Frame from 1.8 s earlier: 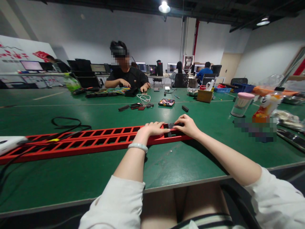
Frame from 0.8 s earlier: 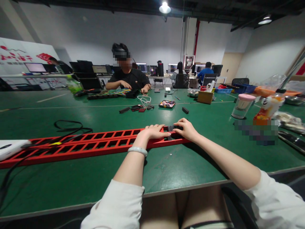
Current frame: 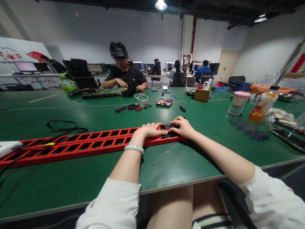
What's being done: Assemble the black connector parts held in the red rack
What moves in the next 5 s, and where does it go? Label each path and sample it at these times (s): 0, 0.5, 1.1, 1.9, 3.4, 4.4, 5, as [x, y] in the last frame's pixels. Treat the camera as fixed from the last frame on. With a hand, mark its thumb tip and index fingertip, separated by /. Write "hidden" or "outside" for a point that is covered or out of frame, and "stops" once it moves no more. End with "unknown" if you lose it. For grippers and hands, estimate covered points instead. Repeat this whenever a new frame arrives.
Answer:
right hand: [171, 129]/[170, 123] [170, 131]/[170, 121] [170, 138]/[167, 129] [169, 140]/[166, 131] [169, 131]/[166, 130] [172, 131]/[169, 126] [174, 131]/[172, 128]

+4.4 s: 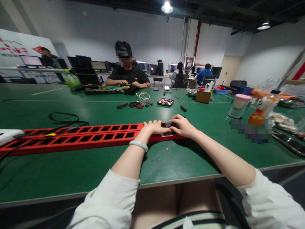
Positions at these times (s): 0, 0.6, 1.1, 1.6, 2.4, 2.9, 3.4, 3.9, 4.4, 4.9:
right hand: [172, 128]/[169, 123] [174, 129]/[172, 125] [174, 131]/[173, 128] [175, 134]/[172, 129] [173, 136]/[171, 130] stops

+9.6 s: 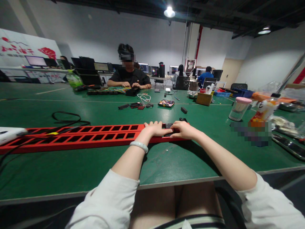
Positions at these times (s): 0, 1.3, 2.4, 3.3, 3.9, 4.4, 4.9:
black connector block: [183, 120] [183, 120] hidden hidden hidden hidden [191, 121]
right hand: [172, 138]/[171, 132] [173, 138]/[171, 133] [180, 122]/[176, 122] [190, 124]/[186, 123] [193, 127]/[188, 119] [189, 124]/[186, 121] [189, 123]/[189, 121]

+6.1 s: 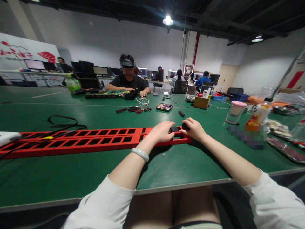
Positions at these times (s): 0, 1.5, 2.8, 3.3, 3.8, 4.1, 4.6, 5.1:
black connector block: [185, 127] [180, 126] [170, 130] [170, 130] [170, 129] [170, 129] [169, 129] [174, 129]
left hand: [175, 134]/[177, 126] [170, 123]/[170, 120] [172, 135]/[170, 127] stops
right hand: [181, 131]/[182, 123] [179, 132]/[181, 123] [175, 139]/[173, 132] [174, 139]/[172, 132] [173, 140]/[174, 134] [172, 141]/[174, 135] [171, 144]/[173, 138] [180, 131]/[179, 130]

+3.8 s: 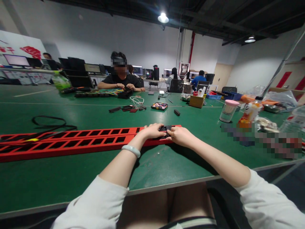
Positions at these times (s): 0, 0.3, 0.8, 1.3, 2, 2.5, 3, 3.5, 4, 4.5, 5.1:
right hand: [168, 139]/[168, 133] [166, 141]/[169, 134] [166, 144]/[168, 138] [174, 131]/[174, 129] [172, 133]/[174, 127] [172, 138]/[171, 133] [172, 137]/[169, 129] [171, 138]/[169, 133] stops

